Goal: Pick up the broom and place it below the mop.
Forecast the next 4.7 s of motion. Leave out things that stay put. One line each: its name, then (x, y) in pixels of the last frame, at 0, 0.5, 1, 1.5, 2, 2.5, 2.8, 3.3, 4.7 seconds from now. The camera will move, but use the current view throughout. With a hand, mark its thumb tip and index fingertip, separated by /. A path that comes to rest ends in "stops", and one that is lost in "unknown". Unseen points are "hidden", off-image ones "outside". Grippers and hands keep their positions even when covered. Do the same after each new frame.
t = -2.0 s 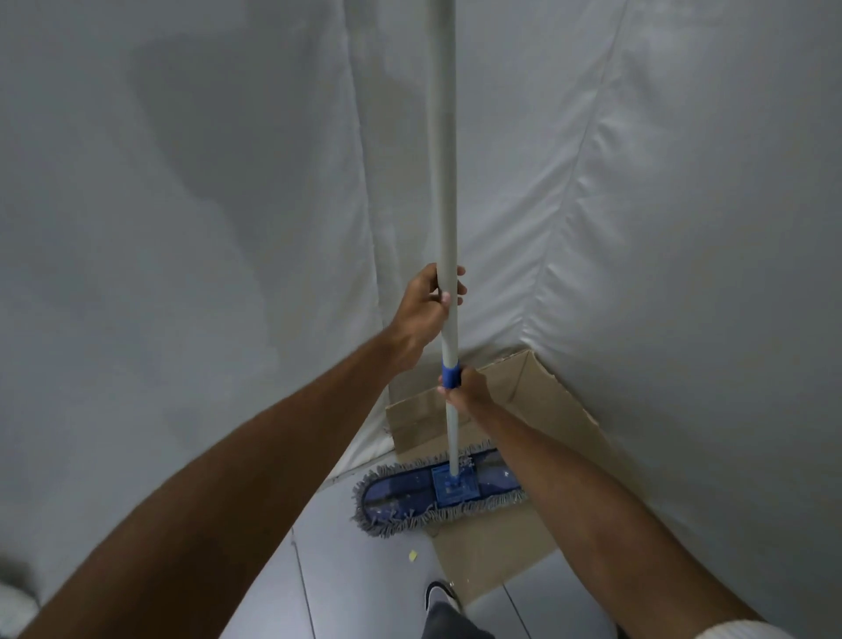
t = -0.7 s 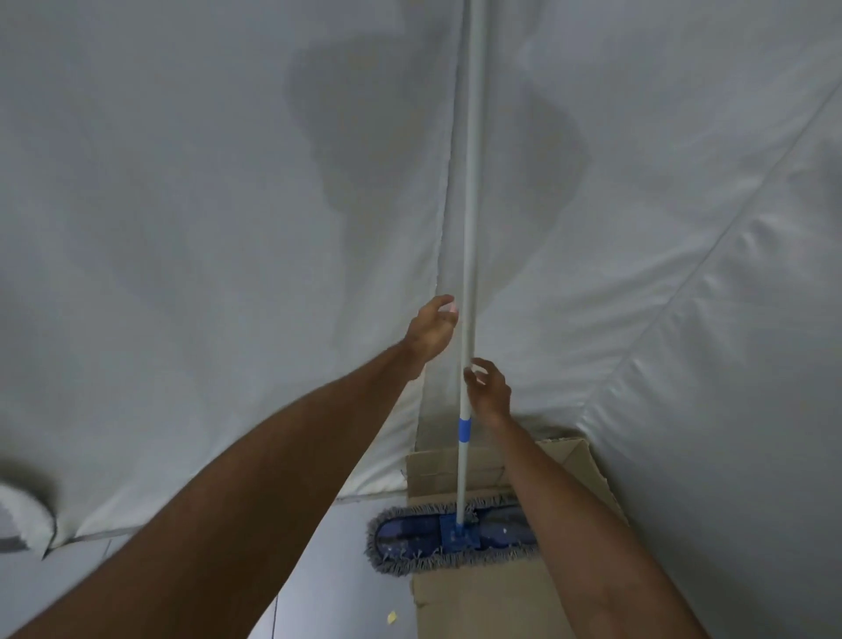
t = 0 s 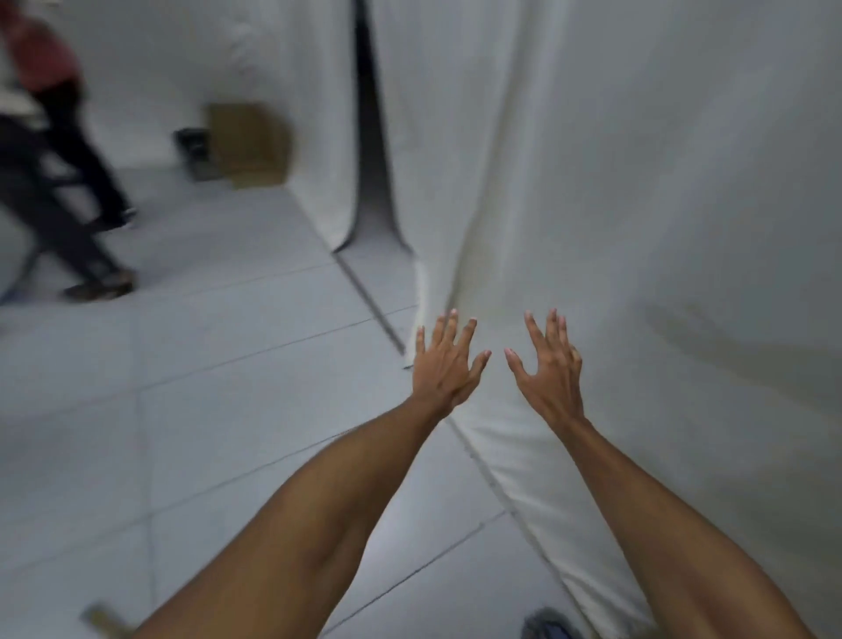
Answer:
straw broom with striped handle: (105, 621) (105, 621) (105, 621) outside outside (11, 426) (197, 382) (477, 560) outside
left hand: (487, 350)/(470, 319) (46, 608)/(4, 618) outside outside outside outside (133, 416)/(158, 401) (390, 506)/(414, 506) outside
right hand: (509, 352)/(532, 315) (110, 483)/(91, 445) outside outside (103, 582)/(90, 597) (175, 398)/(159, 398) (315, 403)/(304, 393) outside outside

